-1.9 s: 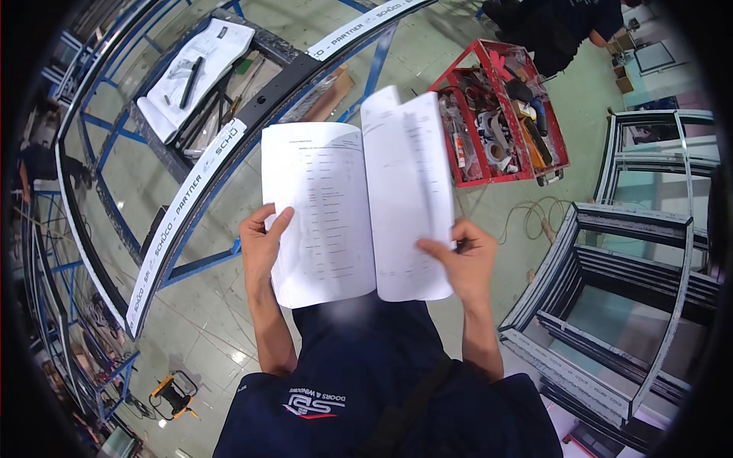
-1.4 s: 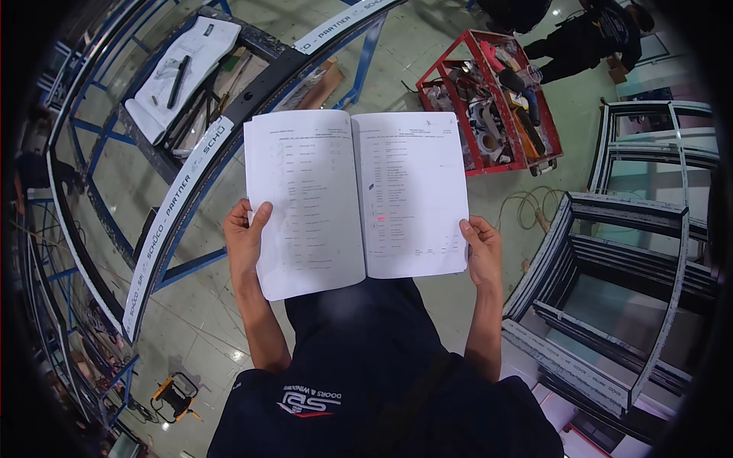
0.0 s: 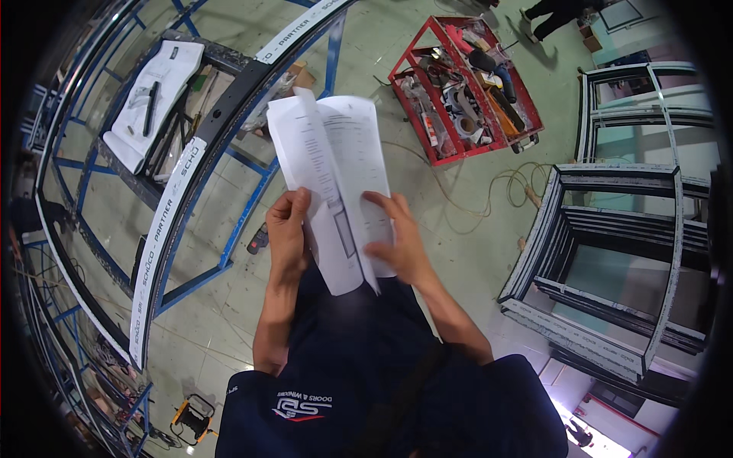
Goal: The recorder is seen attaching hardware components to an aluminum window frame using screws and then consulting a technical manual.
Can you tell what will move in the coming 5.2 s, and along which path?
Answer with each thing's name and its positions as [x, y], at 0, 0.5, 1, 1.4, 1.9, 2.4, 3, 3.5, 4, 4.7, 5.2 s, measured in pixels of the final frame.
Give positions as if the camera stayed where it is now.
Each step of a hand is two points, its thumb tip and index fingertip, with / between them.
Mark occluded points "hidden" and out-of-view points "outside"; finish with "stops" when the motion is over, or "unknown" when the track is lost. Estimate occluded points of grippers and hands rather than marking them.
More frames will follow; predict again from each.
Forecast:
white printed paper manual: [338, 192] [321, 193] [336, 189] [341, 188] [352, 190] [336, 182] [322, 200] [309, 206] [323, 201] [315, 204] [317, 201]
left hand: [301, 191]/[311, 196] [227, 213]/[241, 215] [225, 223]/[234, 232] [226, 220]/[234, 228] [325, 215]/[322, 191] [229, 234]/[209, 207] [224, 242]/[210, 216] [225, 245]/[216, 226] [259, 220]/[229, 178] [224, 256]/[207, 228] [223, 248]/[210, 224]
right hand: [355, 248]/[372, 197] [412, 205]/[421, 177] [445, 212]/[445, 188] [453, 215]/[454, 191] [397, 225]/[394, 199] [433, 201]/[430, 195] [424, 224]/[428, 220] [396, 235]/[393, 213] [445, 194]/[415, 200] [425, 206]/[421, 206] [431, 201]/[421, 202]

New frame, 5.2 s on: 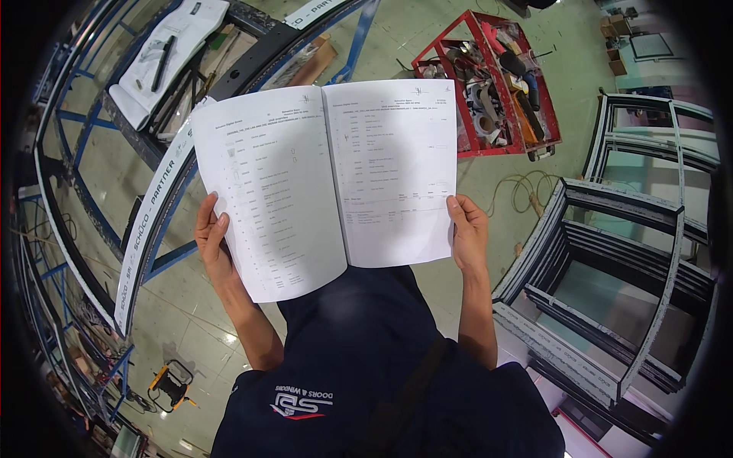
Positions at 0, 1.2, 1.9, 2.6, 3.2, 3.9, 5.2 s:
white printed paper manual: [334, 181] [297, 191] [341, 174] [354, 171] [356, 174] [356, 178] [358, 180]
left hand: [225, 220]/[213, 192] [210, 208]/[240, 180] [227, 208]/[238, 205] [230, 202]/[233, 219] [234, 194]/[242, 210] [238, 188]/[244, 206] [233, 201]/[242, 205]
right hand: [452, 198]/[441, 197] [354, 267]/[341, 244] [450, 232]/[452, 218] [469, 234]/[474, 225] [467, 220]/[472, 210] [471, 210]/[472, 200] [467, 212]/[465, 203]

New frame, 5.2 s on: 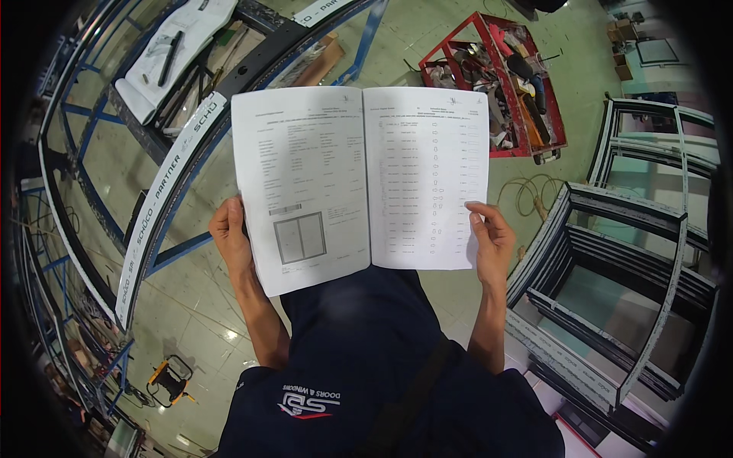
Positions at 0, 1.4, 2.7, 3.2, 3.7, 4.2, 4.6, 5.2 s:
white printed paper manual: [366, 181] [360, 185] [345, 178] [339, 188] [301, 199] [334, 185] [338, 187] [345, 185]
left hand: [241, 198]/[249, 202] [251, 201]/[274, 178] [283, 200]/[291, 173] [216, 210]/[217, 177] [242, 214]/[255, 191] [217, 210]/[223, 219] [234, 202]/[234, 217] [234, 208]/[233, 222]
right hand: [474, 215]/[472, 206] [461, 213]/[458, 199] [384, 229]/[390, 211] [442, 217]/[436, 211] [312, 252]/[327, 251] [450, 204]/[446, 203] [459, 199]/[452, 201] [467, 207]/[457, 208]

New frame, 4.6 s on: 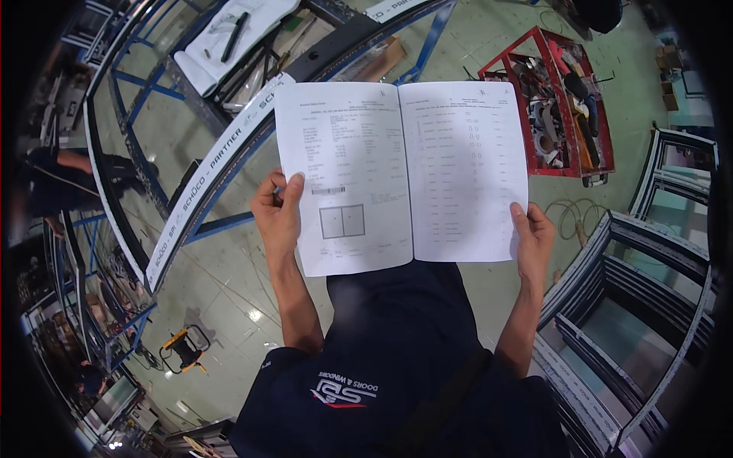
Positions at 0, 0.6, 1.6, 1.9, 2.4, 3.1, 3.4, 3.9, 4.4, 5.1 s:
white printed paper manual: [405, 175] [413, 174] [427, 181] [433, 190] [408, 189] [443, 188] [440, 192] [432, 193] stops
left hand: [298, 175]/[295, 191] [297, 181]/[294, 196] [282, 172]/[276, 181] [321, 164]/[313, 132] [348, 175]/[343, 157] [303, 173]/[307, 182] [287, 168]/[294, 177] [276, 177]/[281, 184] [278, 178]/[281, 186] [275, 182]/[278, 190]
right hand: [517, 204]/[509, 205] [523, 214]/[512, 213] [534, 225]/[524, 223] [535, 234]/[522, 231] [449, 251]/[447, 227] [540, 247]/[545, 240] [532, 252]/[540, 244] [525, 252]/[532, 249] stops

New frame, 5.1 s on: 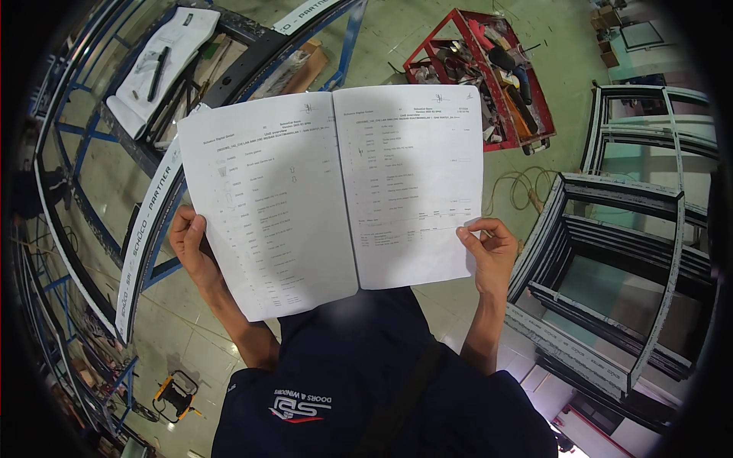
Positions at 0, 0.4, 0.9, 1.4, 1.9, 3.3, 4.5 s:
left hand: [197, 216]/[203, 223] [198, 214]/[205, 219] [198, 214]/[204, 219] [206, 205]/[214, 210] [205, 202]/[213, 208] [204, 207]/[212, 212] [203, 208]/[212, 212]
right hand: [462, 232]/[470, 226] [463, 233]/[471, 227] [459, 232]/[467, 226] [461, 226]/[470, 222] [458, 221]/[463, 210] [456, 215]/[461, 203] [455, 216]/[459, 204]

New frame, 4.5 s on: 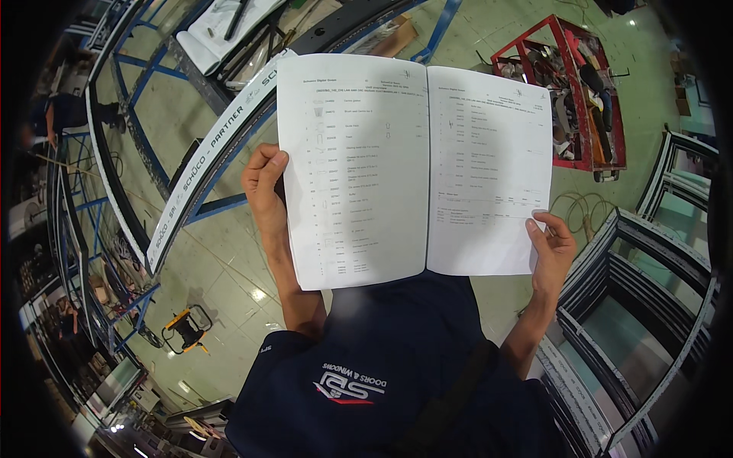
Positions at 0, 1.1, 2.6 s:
white printed paper manual: [426, 172] [531, 170] [443, 132]
left hand: [279, 155]/[288, 161] [538, 204]/[537, 207] [452, 132]/[444, 135]
right hand: [530, 225]/[537, 214] [506, 226]/[517, 198] [499, 209]/[499, 206]

